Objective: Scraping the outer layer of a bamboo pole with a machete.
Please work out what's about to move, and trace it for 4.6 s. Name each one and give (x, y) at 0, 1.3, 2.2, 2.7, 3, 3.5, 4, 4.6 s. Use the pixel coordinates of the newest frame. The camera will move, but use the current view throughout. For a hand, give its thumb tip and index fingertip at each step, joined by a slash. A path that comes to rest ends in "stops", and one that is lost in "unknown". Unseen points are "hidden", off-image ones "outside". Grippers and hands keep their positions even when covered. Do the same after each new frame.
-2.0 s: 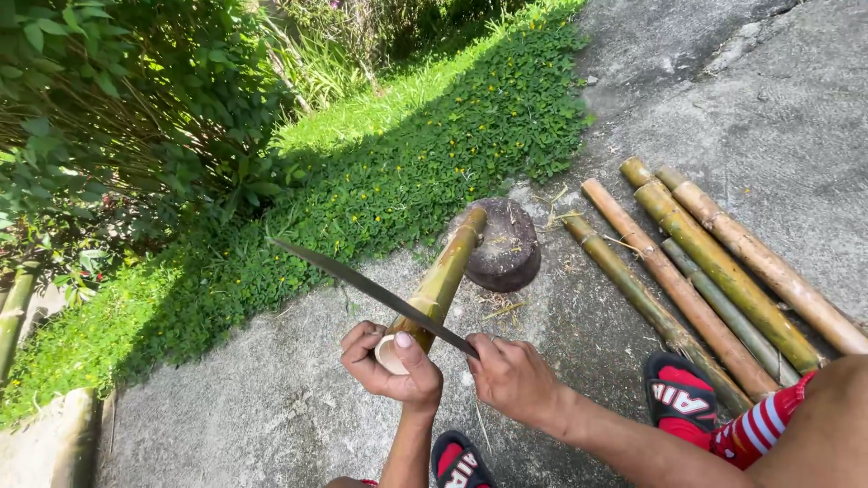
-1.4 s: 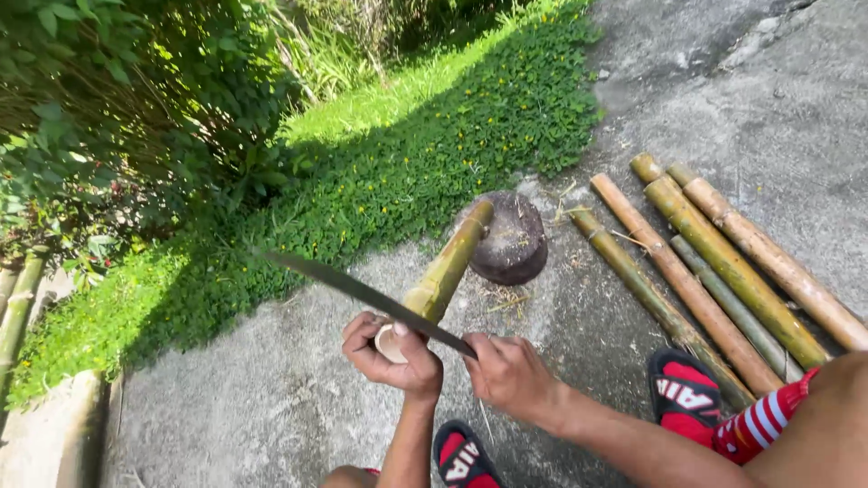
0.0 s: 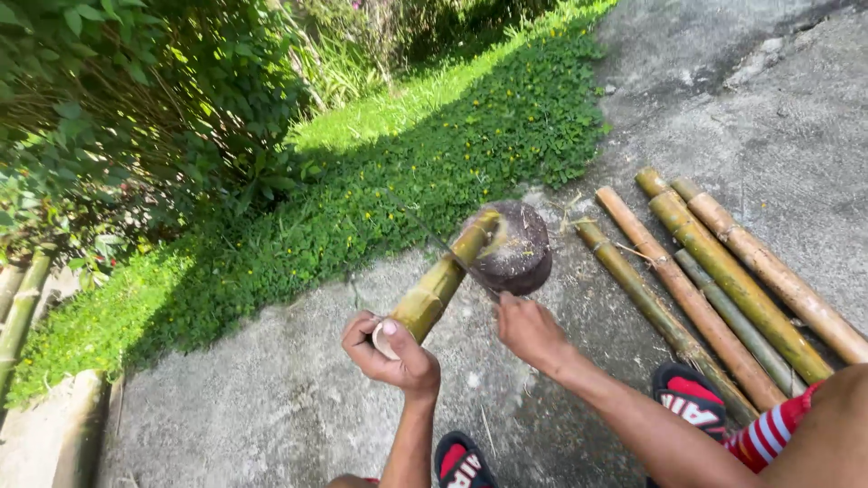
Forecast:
machete: (450, 255) (370, 309) (454, 255) (437, 257) (369, 294) (388, 285) (401, 263) (415, 277)
right hand: (502, 316)/(507, 314) (474, 349)/(472, 334) (498, 303)/(503, 308) (495, 310)/(499, 312) (464, 347)/(463, 330) (462, 344)/(466, 332) (470, 330)/(473, 322) (473, 324)/(476, 318)

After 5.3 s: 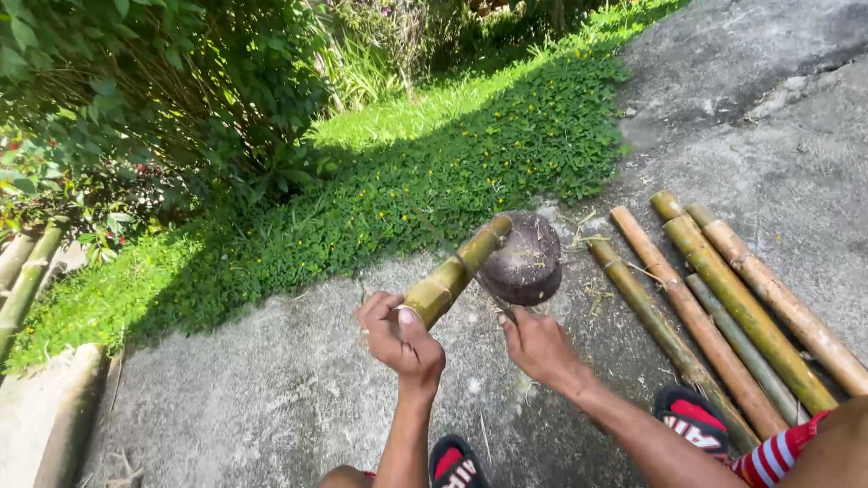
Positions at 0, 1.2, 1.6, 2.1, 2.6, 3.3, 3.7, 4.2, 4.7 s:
green bamboo pole: (448, 278) (459, 282) stops
machete: (473, 275) (391, 305) (417, 291) (481, 266) (394, 297) (402, 300) (425, 273) (389, 300) (414, 274)
left hand: (403, 312)/(397, 298) (438, 332)/(403, 321) (438, 332)/(410, 320) (430, 326)/(402, 316) (435, 330)/(404, 322) (430, 333)/(400, 322) (430, 323)/(405, 312) (428, 329)/(400, 322) (426, 331)/(401, 322)
right hand: (509, 325)/(514, 329) (486, 356)/(488, 345) (493, 343)/(496, 334) (517, 321)/(519, 325) (489, 354)/(493, 345) (489, 350)/(492, 338) (495, 345)/(499, 341) (480, 360)/(484, 347) (483, 351)/(487, 340)

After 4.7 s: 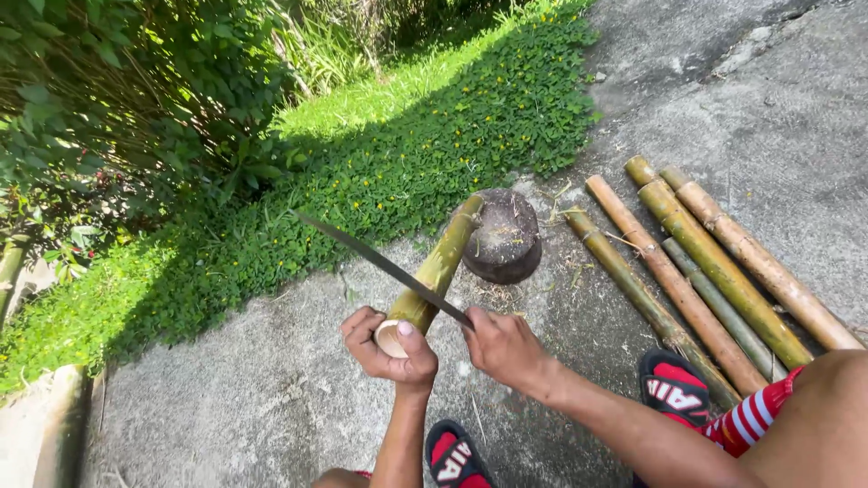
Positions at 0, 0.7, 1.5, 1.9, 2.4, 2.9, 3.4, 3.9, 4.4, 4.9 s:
green bamboo pole: (435, 272) (433, 273) (440, 276) (436, 274) (430, 270) (440, 268) (438, 272) (434, 272) (414, 266) (389, 316)
machete: (389, 267) (417, 253) (389, 287) (411, 255) (470, 252) (369, 290) (391, 265) (373, 296) (457, 270) (481, 296)
left hand: (403, 326)/(377, 319) (399, 322)/(378, 317) (413, 332)/(384, 326) (404, 326)/(376, 321) (388, 314)/(372, 305) (410, 319)/(388, 314) (400, 319)/(384, 311) (402, 321)/(387, 315) (367, 294)/(362, 292) (324, 347)/(321, 343)
right hand: (465, 339)/(469, 328) (480, 316)/(487, 311) (471, 339)/(476, 329) (474, 321)/(478, 318) (505, 290)/(508, 294) (469, 350)/(467, 330) (468, 329)/(471, 318) (472, 341)/(472, 328) (503, 333)/(502, 335) (521, 360)/(520, 369)

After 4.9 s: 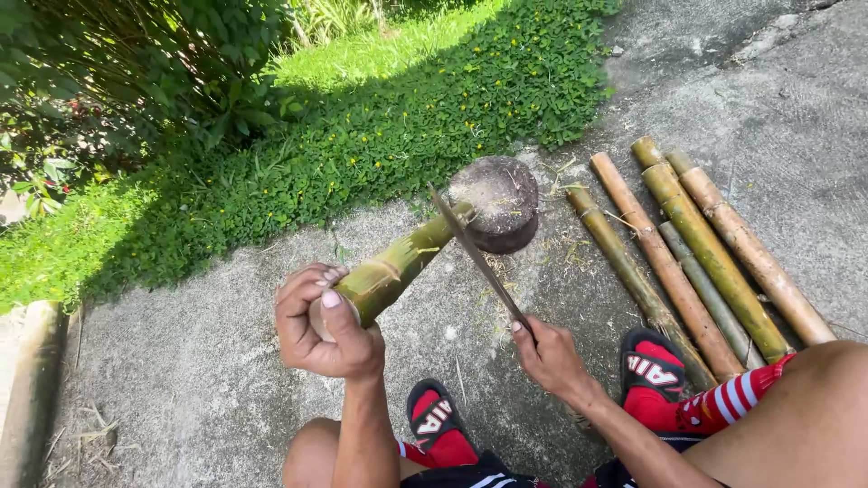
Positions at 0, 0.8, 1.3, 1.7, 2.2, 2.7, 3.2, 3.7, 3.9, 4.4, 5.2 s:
green bamboo pole: (395, 268) (431, 280) (433, 288) (435, 291) (431, 285) (428, 294) (428, 293) (432, 291) (427, 291) (429, 296) (429, 299)
machete: (481, 262) (387, 278) (380, 314) (385, 298) (395, 280) (386, 298) (403, 271) (383, 293) (363, 313) (396, 276) (388, 291)
left hand: (327, 294)/(324, 290) (405, 307)/(395, 303) (404, 335)/(396, 337) (401, 336)/(394, 338) (399, 332)/(391, 333) (390, 332)/(384, 334) (392, 334)/(385, 334) stops
right hand: (516, 327)/(514, 337) (467, 343)/(466, 328) (469, 359)/(464, 341) (469, 351)/(468, 341) (466, 341)/(465, 329) (465, 343)/(466, 331) (471, 324)/(473, 318) (464, 351)/(463, 337) (461, 355)/(460, 341) (464, 329)/(469, 325) (462, 339)/(468, 333)

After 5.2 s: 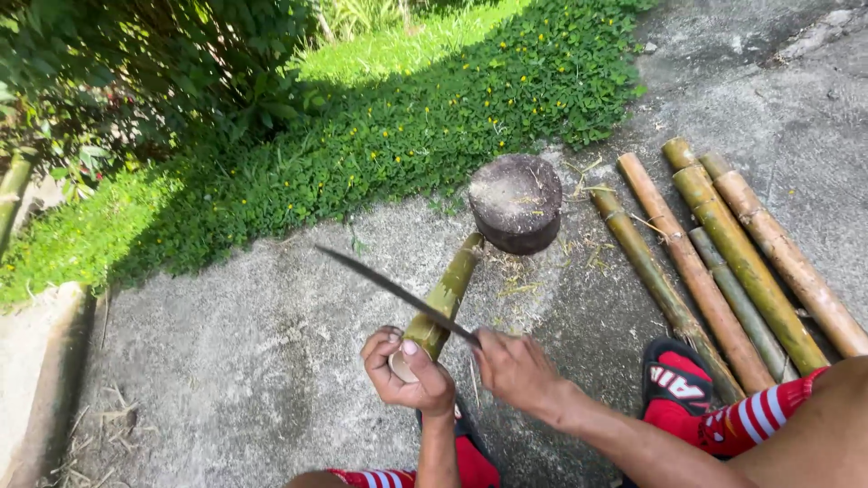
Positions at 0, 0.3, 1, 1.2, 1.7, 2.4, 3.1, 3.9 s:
machete: (400, 293) (413, 270) (384, 300) (372, 307) (376, 307) (386, 303) (392, 299) (408, 279)
left hand: (407, 340)/(396, 339) (404, 345)/(394, 343) (387, 329)/(381, 336) (394, 338)/(395, 339) stops
right hand: (474, 345)/(480, 339) (480, 330)/(486, 332) (471, 357)/(471, 347) (470, 370)/(470, 353) (473, 359)/(474, 345) (476, 345)/(477, 337) (480, 356)/(483, 347) (478, 342)/(479, 337)

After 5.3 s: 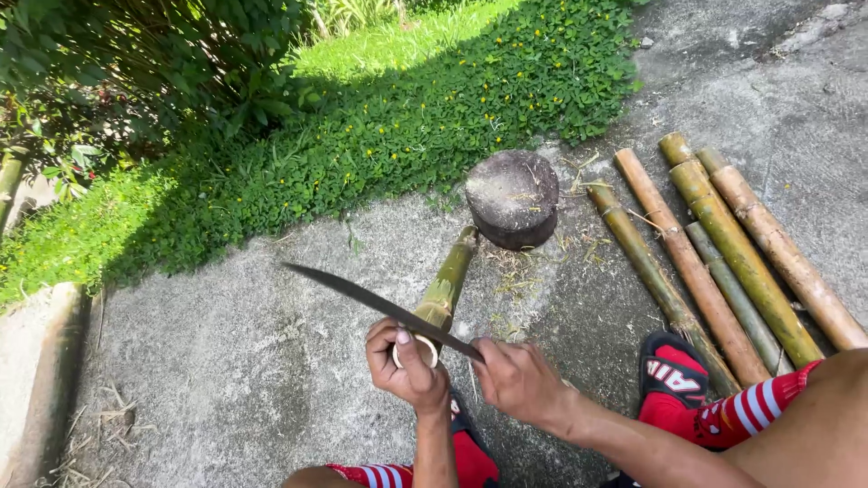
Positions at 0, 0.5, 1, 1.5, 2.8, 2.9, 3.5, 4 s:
machete: (389, 309) (412, 276) (466, 258) (383, 305) (401, 286) (396, 280) (398, 304) (408, 284)
left hand: (404, 335)/(405, 337) (399, 338)/(400, 339) (389, 332)/(391, 334) (386, 344)/(400, 333) (378, 346)/(388, 335) (373, 346)/(384, 333) (382, 342)/(393, 334) (386, 346)/(399, 338)
right hand: (479, 358)/(481, 347) (476, 336)/(479, 327) (512, 303)/(511, 307) (472, 362)/(471, 348) (470, 344)/(472, 335) (468, 335)/(473, 329) (475, 353)/(478, 346) (476, 346)/(478, 342)

